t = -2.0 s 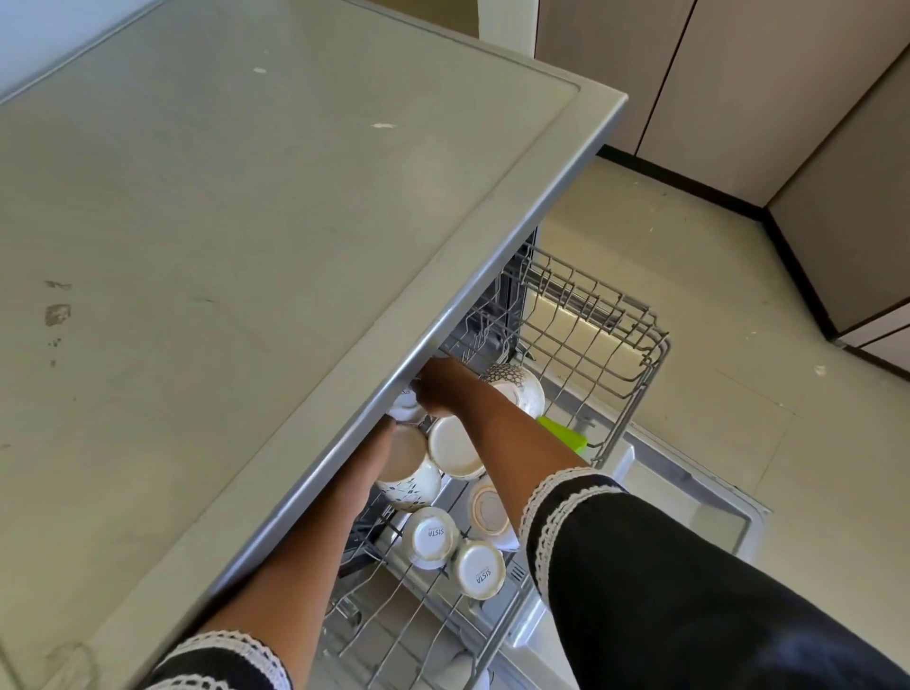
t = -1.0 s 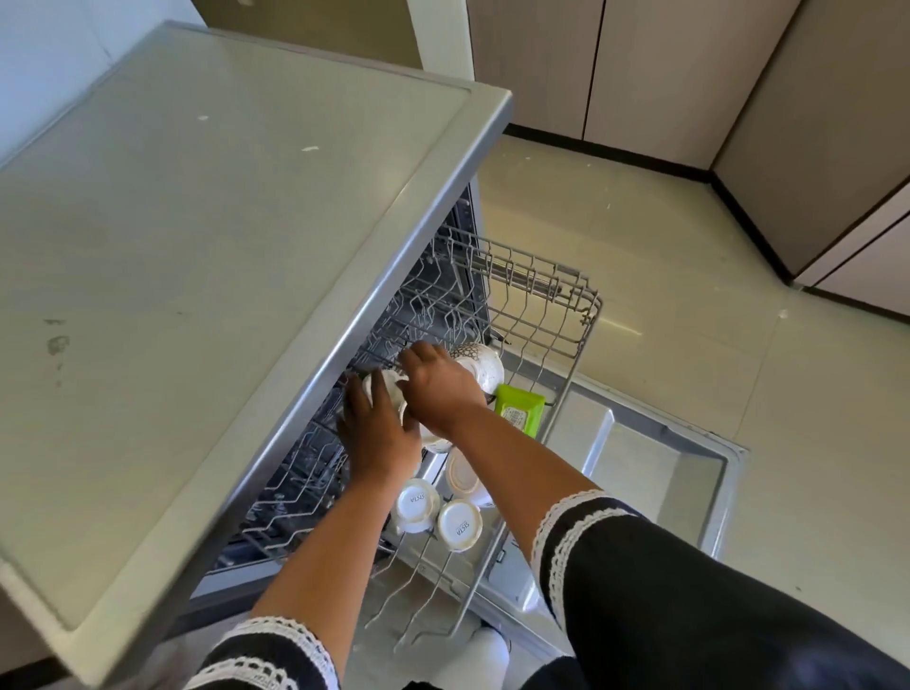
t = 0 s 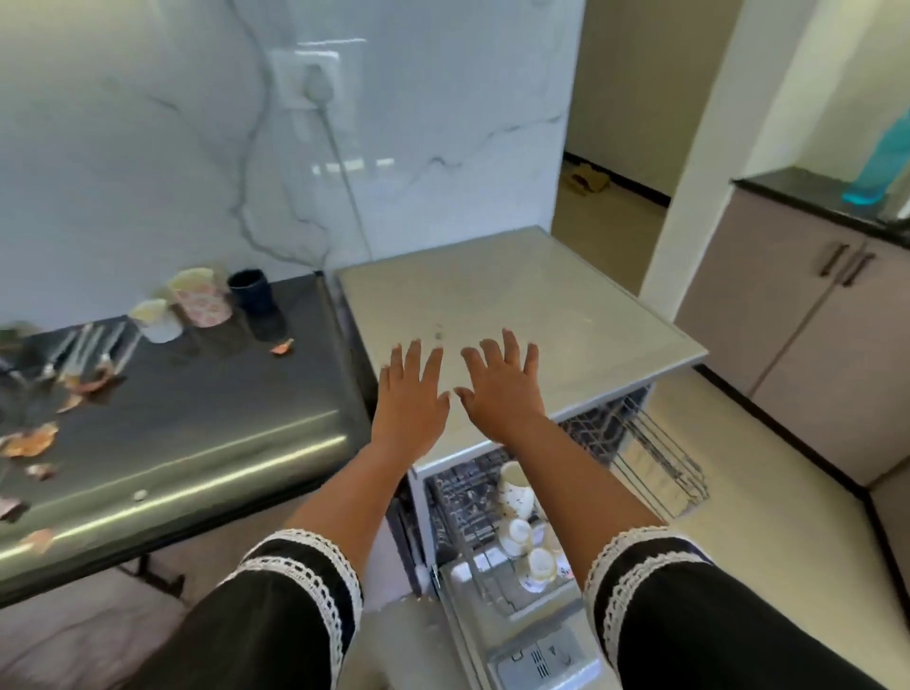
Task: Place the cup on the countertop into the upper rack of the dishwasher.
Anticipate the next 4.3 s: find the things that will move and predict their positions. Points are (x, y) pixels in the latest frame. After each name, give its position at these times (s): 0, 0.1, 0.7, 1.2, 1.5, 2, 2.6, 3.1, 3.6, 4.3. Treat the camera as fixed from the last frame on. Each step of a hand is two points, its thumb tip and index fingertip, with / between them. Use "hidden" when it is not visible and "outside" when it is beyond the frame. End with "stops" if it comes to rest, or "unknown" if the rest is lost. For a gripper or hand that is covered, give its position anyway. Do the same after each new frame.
small white patterned cup: (156, 320) (156, 320) (156, 320) (156, 320) (154, 317) (163, 333) (245, 327) (502, 373) (616, 501) (620, 470)
left hand: (448, 387)/(434, 339) (410, 381)/(394, 338) (191, 347)/(169, 324) (148, 332)/(115, 316) (163, 318)/(120, 303) (178, 334)/(146, 321) (260, 327)/(235, 312) (517, 385)/(491, 365) (643, 533)/(590, 484) (632, 492)/(615, 478)
right hand: (458, 381)/(467, 342) (415, 381)/(421, 340) (229, 352)/(230, 320) (154, 353)/(163, 314) (156, 345)/(168, 302) (168, 356)/(168, 312) (241, 347)/(254, 306) (496, 406)/(521, 360) (636, 534)/(644, 491) (612, 488)/(638, 466)

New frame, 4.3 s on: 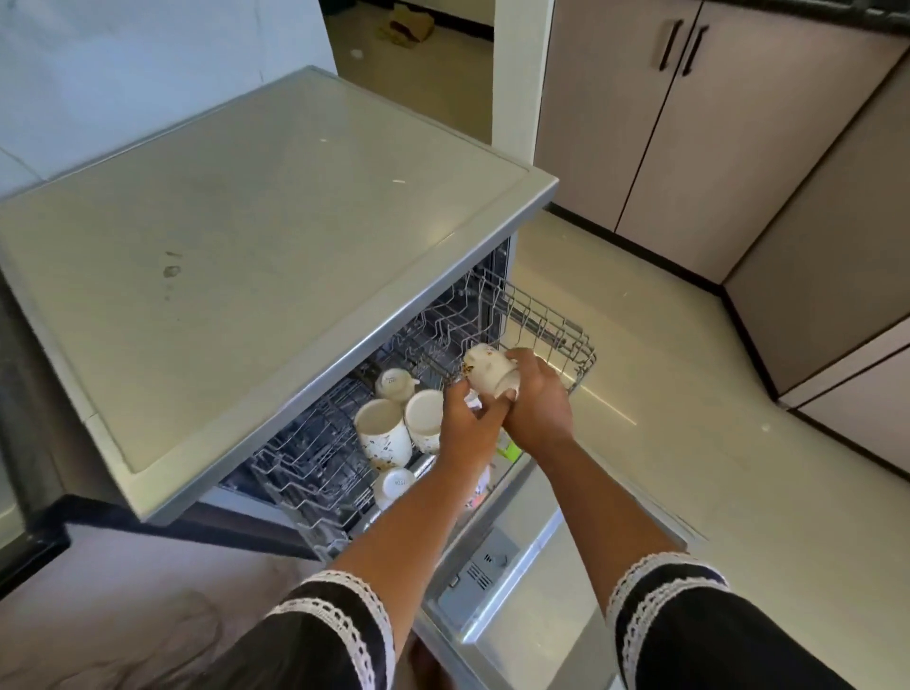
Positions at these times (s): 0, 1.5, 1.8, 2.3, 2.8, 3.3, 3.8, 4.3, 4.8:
small white patterned cup: (491, 371) (421, 360) stops
left hand: (507, 397)/(486, 385) (424, 370)/(415, 348) (435, 369)/(414, 327) (456, 379)/(441, 321) (254, 357)/(179, 278) outside outside outside outside
right hand: (483, 401)/(509, 360) (426, 377)/(419, 334) (434, 374)/(439, 332) (459, 364)/(459, 298) (267, 344)/(240, 236) outside outside outside outside

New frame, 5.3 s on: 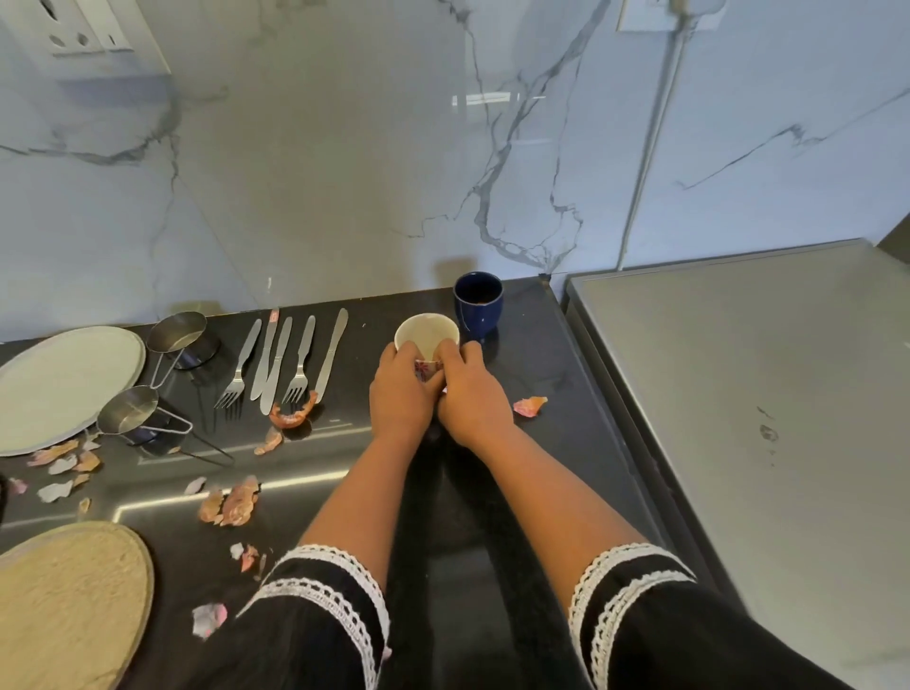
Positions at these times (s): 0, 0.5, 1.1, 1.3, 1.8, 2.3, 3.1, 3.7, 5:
red floral mug: (428, 346) (586, 435) outside outside outside (828, 603) (729, 570) hidden outside
left hand: (443, 363)/(423, 369) (636, 483)/(604, 492) outside outside outside (842, 619)/(814, 611) (746, 582)/(729, 563) (791, 590)/(769, 568) outside
right hand: (437, 392)/(439, 348) (620, 507)/(631, 458) outside outside outside (872, 670)/(901, 602) (776, 603)/(781, 554) (779, 595)/(779, 559) outside

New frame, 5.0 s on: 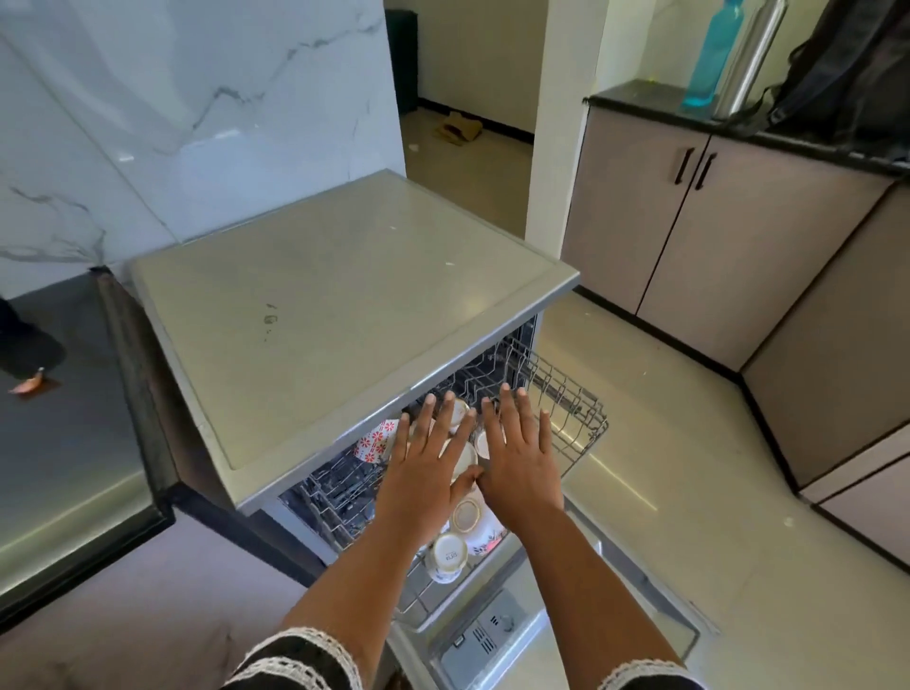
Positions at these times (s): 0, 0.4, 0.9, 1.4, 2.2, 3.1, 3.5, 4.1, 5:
dark blue cup: outside outside outside outside outside (286, 305) (498, 385) (512, 451) (434, 377)
left hand: (476, 464)/(463, 415) (342, 398)/(309, 345) (7, 365)/outside outside outside (315, 338)/(267, 300) (519, 419)/(483, 379) (519, 459)/(490, 455) (429, 370)/(434, 367)
right hand: (471, 462)/(493, 397) (360, 402)/(369, 327) (50, 401)/(63, 334) outside outside (291, 350)/(308, 291) (488, 418)/(522, 371) (501, 472)/(531, 436) (429, 365)/(445, 361)

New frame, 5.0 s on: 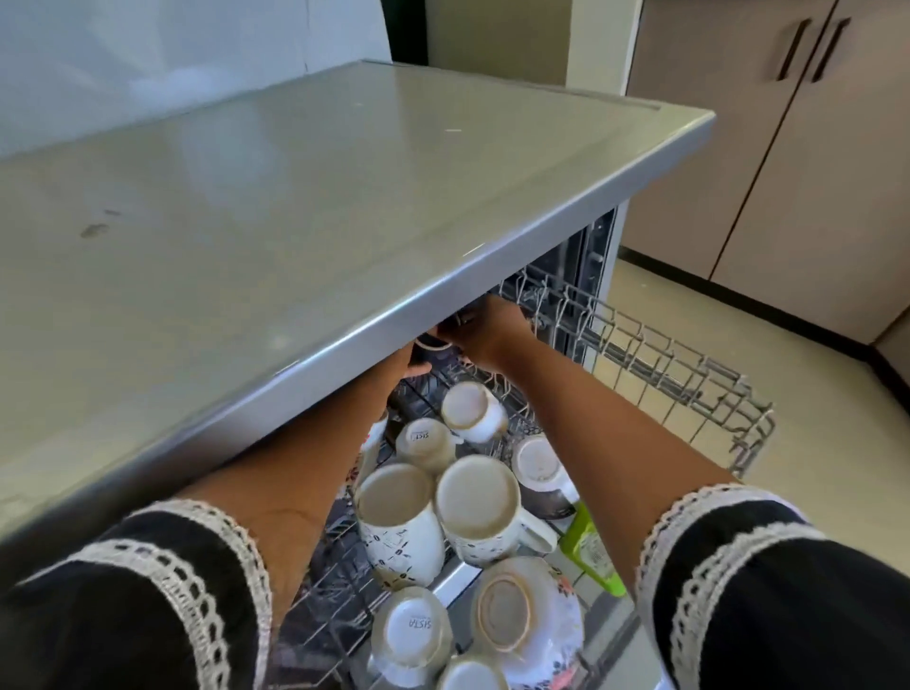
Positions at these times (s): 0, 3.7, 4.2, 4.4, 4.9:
dark blue cup: (435, 347) (383, 403) stops
upper dishwasher rack: (476, 505) (476, 505) (432, 466) (399, 451) (356, 505)

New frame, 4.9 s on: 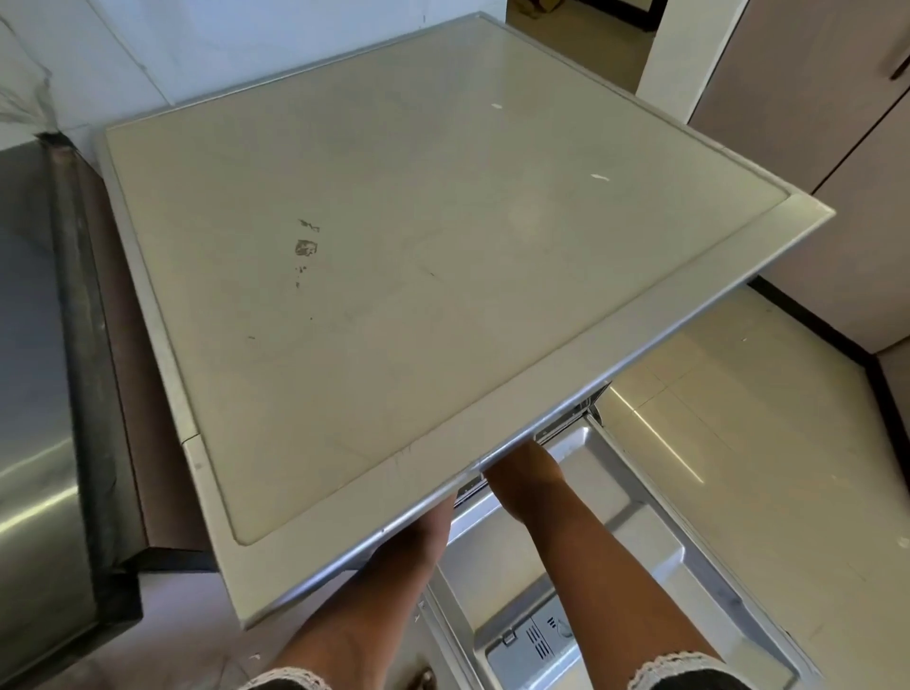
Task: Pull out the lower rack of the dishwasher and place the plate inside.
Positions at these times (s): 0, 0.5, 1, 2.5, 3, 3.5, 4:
upper dishwasher rack: (483, 478) (496, 430) stops
lower dishwasher rack: hidden hidden (496, 460) (556, 554) (574, 584) (583, 602) (583, 602)
left hand: (374, 496)/(383, 467) (450, 542)/(468, 492) (466, 545)/(468, 505) outside outside outside/(565, 642) (512, 680)/(499, 603)
right hand: (500, 458)/(487, 438) (517, 496)/(490, 460) (521, 536)/(494, 492) (635, 688)/(623, 668) outside/(632, 675) outside/(582, 623) (627, 672)/(697, 660)

